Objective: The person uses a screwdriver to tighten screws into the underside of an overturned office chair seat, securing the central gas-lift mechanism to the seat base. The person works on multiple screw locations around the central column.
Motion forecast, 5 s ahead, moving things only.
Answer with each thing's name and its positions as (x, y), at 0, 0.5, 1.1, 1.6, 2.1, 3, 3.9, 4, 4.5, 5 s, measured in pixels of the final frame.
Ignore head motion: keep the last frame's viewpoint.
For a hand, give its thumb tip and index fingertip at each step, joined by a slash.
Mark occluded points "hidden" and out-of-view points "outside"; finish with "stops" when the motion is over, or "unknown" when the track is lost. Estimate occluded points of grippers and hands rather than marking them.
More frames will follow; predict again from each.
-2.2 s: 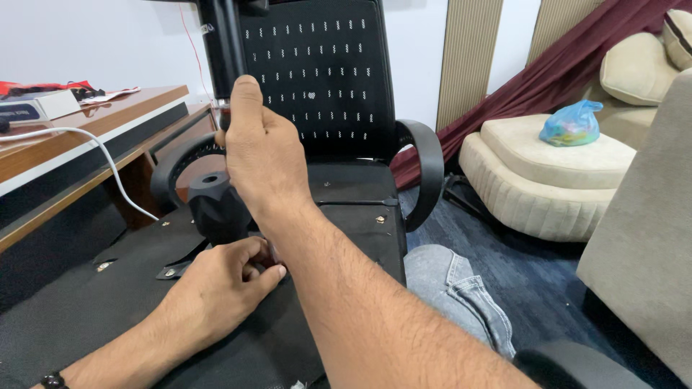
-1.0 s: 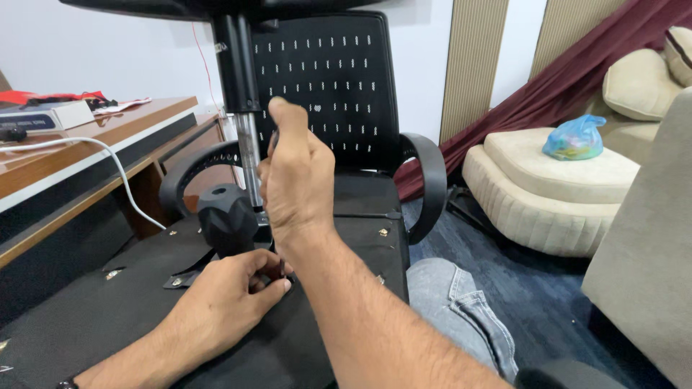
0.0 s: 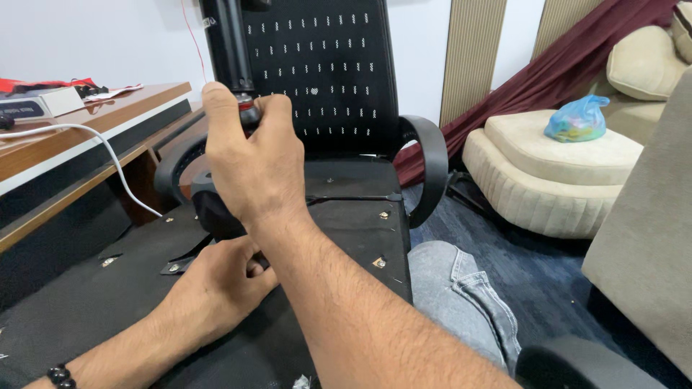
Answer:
red and black screwdriver: (255, 178) (254, 186) (235, 181) (232, 186) (232, 182) (228, 191) (256, 183) (255, 182) (262, 180) (256, 184)
left hand: (289, 272)/(264, 276) (283, 274)/(249, 293) (284, 272)/(257, 289) (276, 277)/(246, 297) (287, 274)/(271, 271) (290, 268)/(276, 266) (286, 271)/(277, 268) (283, 274)/(277, 269) (288, 271)/(282, 261) (286, 271)/(276, 264)
right hand: (214, 92)/(237, 118) (224, 98)/(215, 149) (217, 81)/(199, 118) (162, 113)/(191, 130) (189, 86)/(183, 147) (189, 106)/(176, 148) (230, 88)/(220, 131) (236, 94)/(218, 130) (241, 74)/(235, 128) (251, 77)/(231, 140)

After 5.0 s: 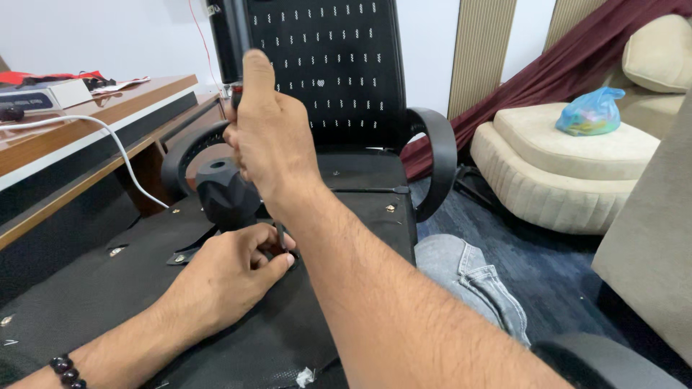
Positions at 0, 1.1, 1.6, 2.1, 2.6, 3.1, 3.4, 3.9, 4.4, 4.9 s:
red and black screwdriver: (261, 171) (259, 168) (265, 167) (267, 173) (291, 170) (263, 174) (251, 175) (231, 182) (255, 169) (274, 172)
left hand: (292, 261)/(282, 254) (295, 262)/(286, 253) (292, 259)/(278, 256) (286, 262)/(274, 262) (292, 258)/(287, 244) (294, 256)/(289, 245) (291, 260)/(277, 258) (282, 263)/(249, 283) (292, 259)/(278, 261) (295, 259)/(286, 250)
right hand: (256, 59)/(235, 125) (248, 61)/(233, 126) (244, 56)/(246, 133) (237, 63)/(233, 127) (287, 50)/(284, 128) (228, 73)/(234, 125) (197, 60)/(204, 117) (222, 64)/(187, 146) (243, 61)/(220, 134) (241, 60)/(253, 98)

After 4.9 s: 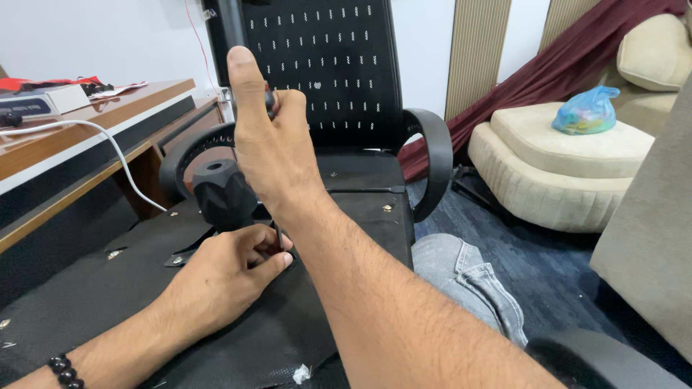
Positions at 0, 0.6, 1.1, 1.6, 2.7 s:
red and black screwdriver: (270, 173) (285, 167) (272, 171) (235, 177) (258, 167)
left hand: (292, 259)/(284, 251) (293, 255)/(282, 235) (294, 258)/(285, 246) (289, 258)/(267, 263) (272, 257)/(258, 265)
right hand: (235, 63)/(248, 101) (313, 60)/(273, 131) (284, 64)/(261, 143) (202, 79)/(198, 122) (222, 132)/(255, 136)

